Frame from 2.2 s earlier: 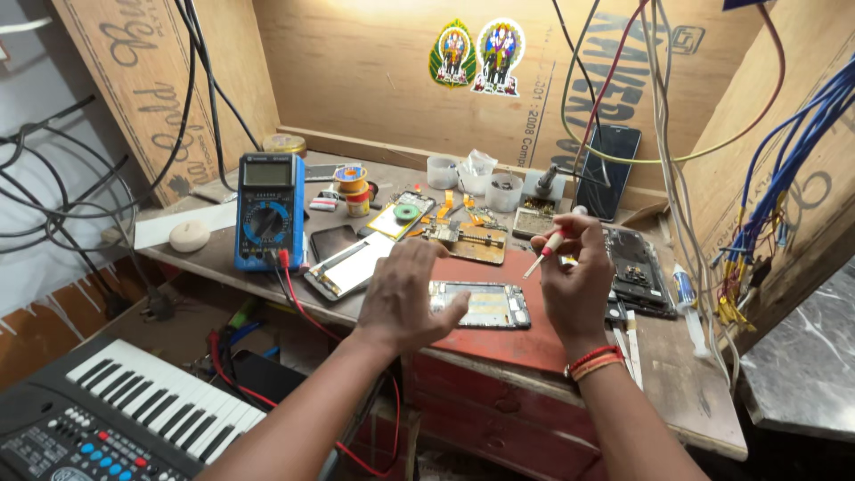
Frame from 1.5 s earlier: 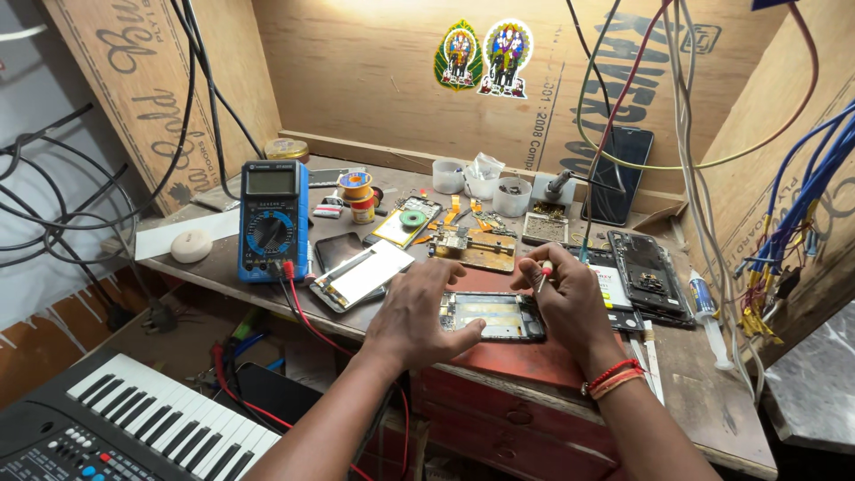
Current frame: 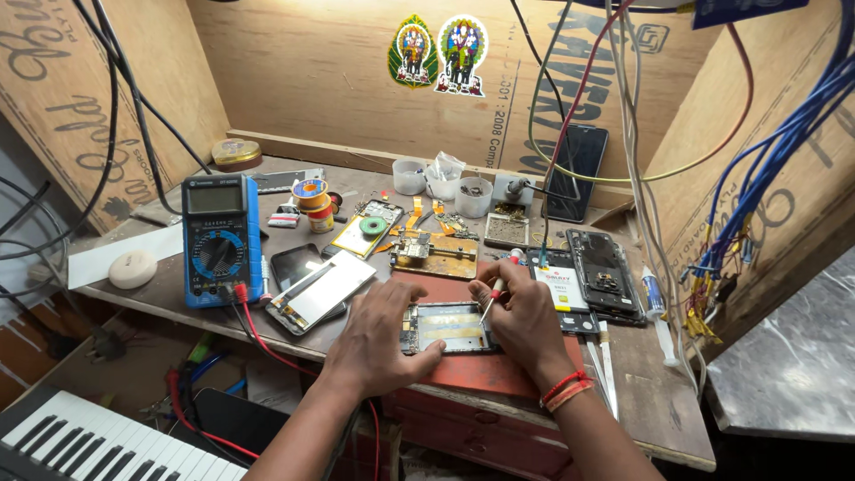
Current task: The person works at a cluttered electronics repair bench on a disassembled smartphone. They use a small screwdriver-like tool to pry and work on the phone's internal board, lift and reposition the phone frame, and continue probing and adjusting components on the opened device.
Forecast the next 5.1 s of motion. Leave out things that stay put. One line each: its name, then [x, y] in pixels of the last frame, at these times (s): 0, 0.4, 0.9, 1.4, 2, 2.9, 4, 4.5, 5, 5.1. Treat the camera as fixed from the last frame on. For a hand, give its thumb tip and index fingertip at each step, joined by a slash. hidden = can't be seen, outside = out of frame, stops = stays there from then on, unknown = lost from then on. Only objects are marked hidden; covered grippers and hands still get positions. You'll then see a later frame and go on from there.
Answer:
small red and white screwdriver: [496, 290] [500, 281] [468, 289] [449, 286] [408, 287] [449, 279] [420, 291] [446, 291] [439, 286] [434, 283]
opened phone frame with circuit board: [448, 329] [454, 322] [411, 331] [385, 338] [321, 346] [348, 361] stops
phone display panel with white backing: [322, 291] [322, 291] [322, 291] [322, 291] [322, 291] [275, 285] [358, 278] [380, 250] [365, 276] [363, 274]
left hand: [437, 347]/[420, 295] [443, 336]/[427, 291] [408, 349]/[390, 295] [383, 358]/[365, 297] [337, 366]/[319, 301] [263, 326]/[239, 275] [379, 328]/[360, 254] [380, 306]/[370, 278] [372, 324]/[363, 255] [370, 316]/[363, 259]
right hand: [471, 284]/[484, 286] [475, 284]/[487, 281] [440, 287]/[453, 283] [422, 288]/[435, 282] [382, 287]/[394, 281] [424, 280]/[434, 280] [375, 330]/[401, 249] [423, 279]/[425, 265] [416, 281]/[406, 277] [409, 281]/[404, 271]

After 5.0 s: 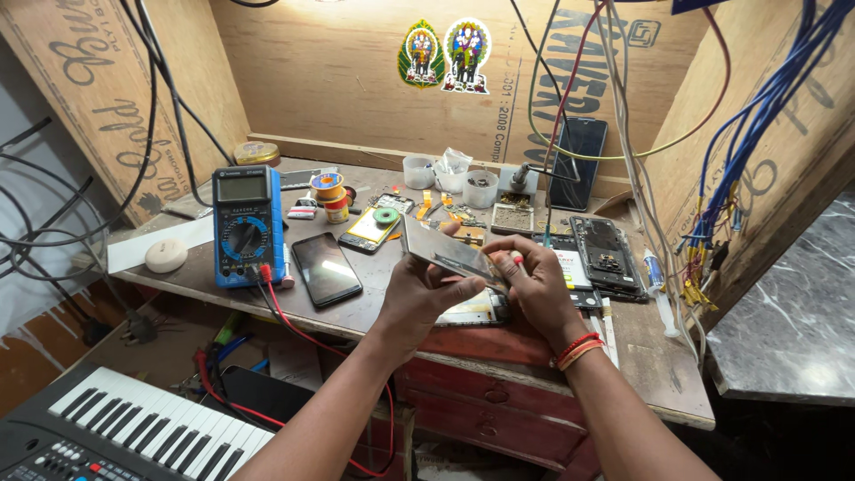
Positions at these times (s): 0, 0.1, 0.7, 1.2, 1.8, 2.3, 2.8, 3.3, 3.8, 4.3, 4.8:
small red and white screwdriver: [517, 259] [513, 256] [478, 280] [516, 247] hidden hidden [506, 241] [499, 239] [490, 236] [474, 240] [460, 248]
opened phone frame with circuit board: [465, 310] [465, 310] [451, 308] [474, 265] [507, 235] [475, 247] [470, 251] [459, 249] [443, 248] [427, 247] [404, 253]
phone display panel with white backing: [452, 254] [449, 253] [365, 238] [344, 240] [448, 257] [437, 259] [436, 266] [429, 265] [424, 261] [419, 262] [418, 262]
left hand: [476, 284]/[460, 232] [474, 278]/[459, 236] [370, 243]/[375, 235] [336, 243]/[352, 236] [451, 282]/[438, 249] [428, 294]/[410, 257] [423, 299]/[408, 261] [411, 299]/[397, 265] [420, 306]/[391, 258] [428, 314]/[387, 249] [425, 318]/[387, 246]
right hand: [498, 255]/[487, 253] [492, 255]/[485, 248] [455, 337]/[455, 262] [471, 290]/[501, 222] [539, 228]/[499, 229] [504, 239]/[479, 225] [501, 240]/[482, 225] [491, 247]/[483, 213] [469, 260]/[466, 214] [445, 276]/[450, 217] [427, 296]/[433, 226]

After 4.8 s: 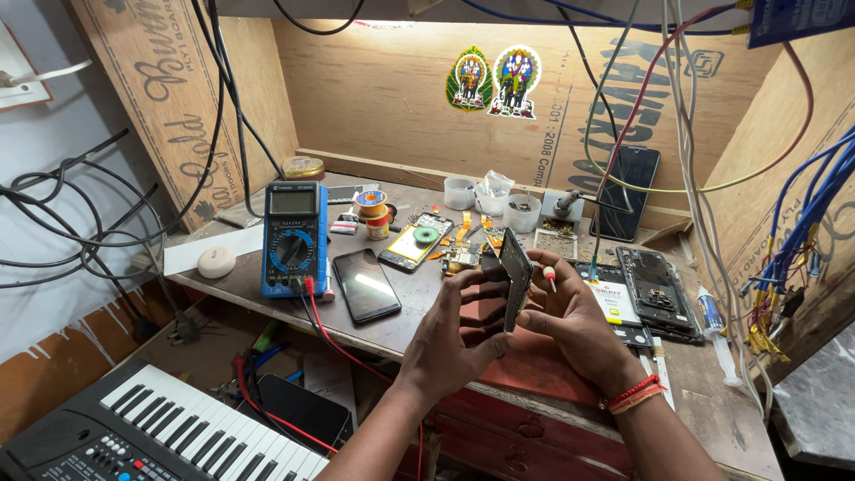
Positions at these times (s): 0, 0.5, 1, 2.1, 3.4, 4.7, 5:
small red and white screwdriver: [549, 275] [543, 280] [515, 287] [508, 288] [464, 325] [485, 293] [485, 291]
opened phone frame with circuit board: [514, 279] [495, 282] [469, 283] [462, 313] [430, 326] stops
phone display panel with white backing: [492, 283] [487, 283] [467, 284] hidden hidden hidden hidden
left hand: [518, 338]/[481, 269] [519, 340]/[479, 269] [502, 336]/[440, 255] [437, 344]/[428, 263] [404, 334]/[393, 316] [390, 353]/[402, 324] [389, 355]/[403, 331]
right hand: [519, 318]/[521, 253] [512, 324]/[511, 261] [493, 339]/[490, 267] [489, 343]/[488, 269] [459, 342]/[440, 330] [471, 285]/[468, 281] [473, 283]/[470, 279]

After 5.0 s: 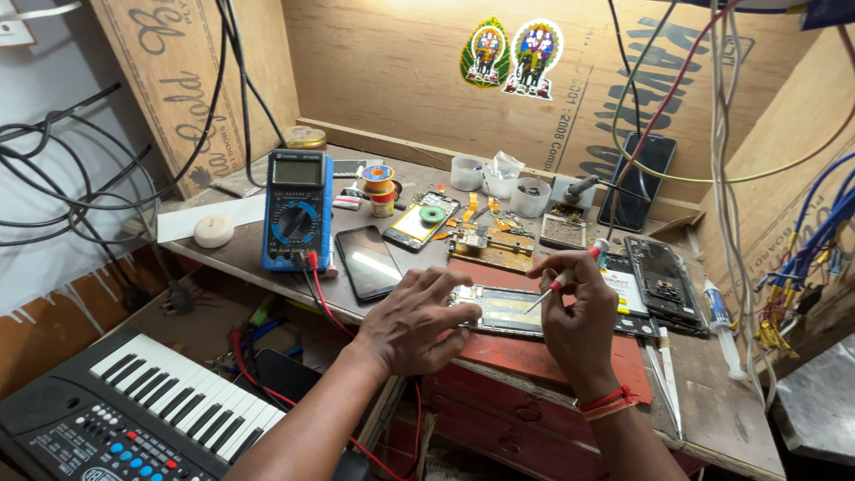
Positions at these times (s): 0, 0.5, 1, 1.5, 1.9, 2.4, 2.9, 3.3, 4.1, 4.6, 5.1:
small red and white screwdriver: [561, 281] [613, 281] [633, 280] [585, 288] [553, 291] [546, 297] [553, 291] [640, 327] [621, 286] [607, 274] [605, 270]
white and yellow phone battery: [625, 293] [625, 293] [625, 293] [625, 293] [625, 293] [625, 293] [625, 293] [625, 293] [599, 303] [597, 304] [589, 302]
left hand: [460, 339]/[474, 315] [461, 346]/[474, 309] [464, 363]/[489, 315] [472, 331]/[461, 265] [466, 327]/[452, 278] [467, 330]/[454, 281] [466, 331]/[453, 284] [463, 331]/[452, 284] [458, 328]/[444, 275] [456, 329]/[443, 253] [457, 329]/[443, 253]
right hand: [547, 272]/[547, 268] [603, 255]/[598, 256] [622, 257]/[602, 257] [570, 260]/[558, 270] [531, 265]/[527, 282] [518, 274]/[520, 290] [521, 274]/[528, 281] [620, 336]/[626, 323] [601, 335]/[610, 284] [604, 330]/[600, 278] [596, 336]/[583, 269]

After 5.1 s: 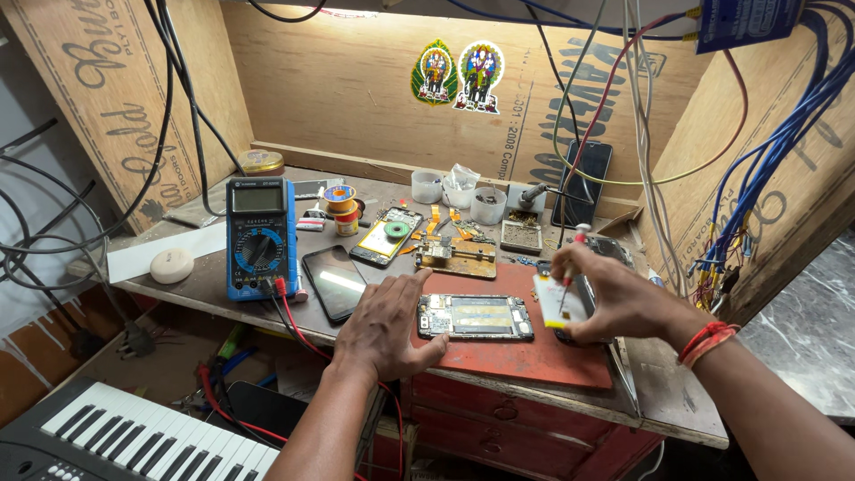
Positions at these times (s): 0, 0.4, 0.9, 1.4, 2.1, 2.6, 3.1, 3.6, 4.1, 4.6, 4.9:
small red and white screwdriver: [570, 270] [524, 293] [536, 292] [528, 278] [501, 281] [505, 286] [480, 293] [473, 288] [470, 288] [458, 283] [455, 284]
white and yellow phone battery: [558, 301] [524, 327] [516, 319] [504, 309] [483, 316] [485, 317] [483, 327] stops
right hand: [569, 331]/[551, 271] [534, 358]/[508, 296] [501, 350]/[534, 282] [503, 334]/[516, 279] [499, 335]/[490, 282] [490, 328]/[498, 287] [468, 315]/[477, 299] [461, 321]/[473, 297] [460, 325]/[473, 295] [460, 324]/[464, 290] [460, 321]/[462, 290]

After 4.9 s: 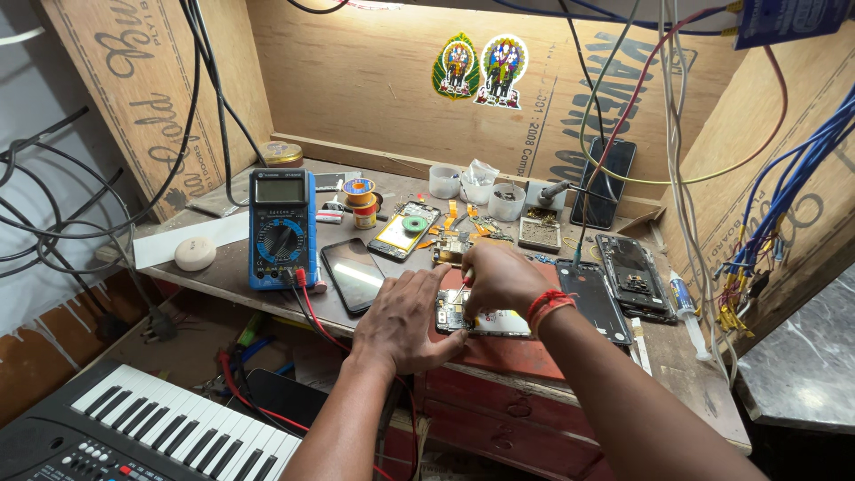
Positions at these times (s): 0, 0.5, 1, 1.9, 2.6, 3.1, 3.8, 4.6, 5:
small red and white screwdriver: [468, 279] [480, 277] [475, 281] [507, 283] [509, 284] [509, 282] [497, 281] [505, 284] [507, 284]
opened phone frame with circuit board: [486, 317] [490, 316] [488, 316] [492, 316] [494, 316] [494, 317] [494, 318] [506, 322] [508, 322]
white and yellow phone battery: [502, 322] [511, 322] [507, 324] [506, 317] [513, 324] [514, 326] [515, 325] stops
left hand: [463, 338]/[445, 264] [464, 336]/[445, 263] [463, 337]/[446, 263] [464, 314]/[446, 295] [472, 320]/[450, 294] [476, 322]/[454, 295] [448, 294]/[457, 295] [465, 323]/[471, 320] [467, 327]/[478, 322]
right hand: [471, 317]/[474, 286] [475, 314]/[486, 286] [475, 318]/[480, 288] [486, 313]/[500, 288] [489, 315]/[502, 287] [485, 316]/[502, 287] [481, 322]/[496, 288] [489, 320]/[500, 288] [491, 321]/[501, 291]

